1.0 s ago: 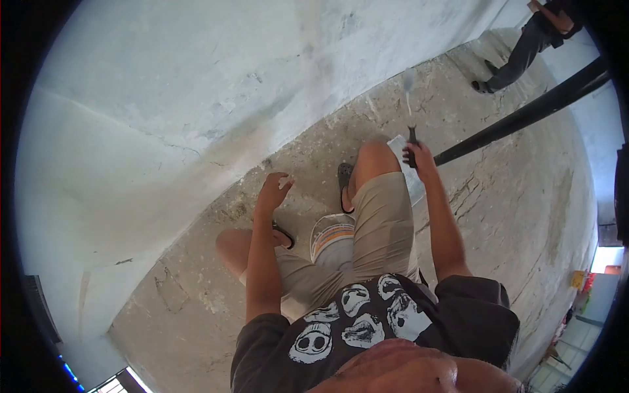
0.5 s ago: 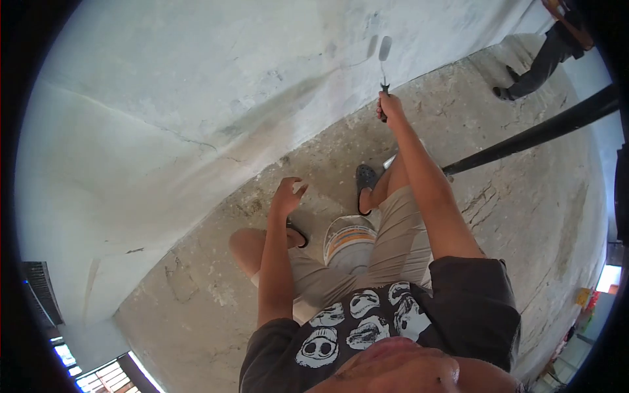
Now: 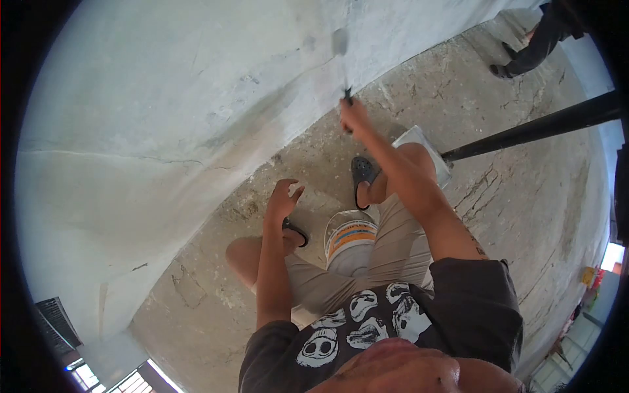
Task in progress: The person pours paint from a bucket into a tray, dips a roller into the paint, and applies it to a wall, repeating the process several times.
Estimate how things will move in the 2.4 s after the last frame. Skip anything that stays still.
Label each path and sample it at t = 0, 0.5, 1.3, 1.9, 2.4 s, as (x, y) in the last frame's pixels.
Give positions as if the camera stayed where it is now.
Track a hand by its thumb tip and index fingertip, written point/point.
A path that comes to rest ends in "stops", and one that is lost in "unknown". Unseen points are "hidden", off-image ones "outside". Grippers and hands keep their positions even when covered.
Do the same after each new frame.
small paint roller with black handle: (346, 81) (357, 69) (343, 77) (353, 69) (353, 68)
right hand: (339, 101)/(341, 109) (348, 87)/(350, 97) (335, 95)/(341, 102) (342, 88)/(347, 95) (343, 87)/(347, 92)

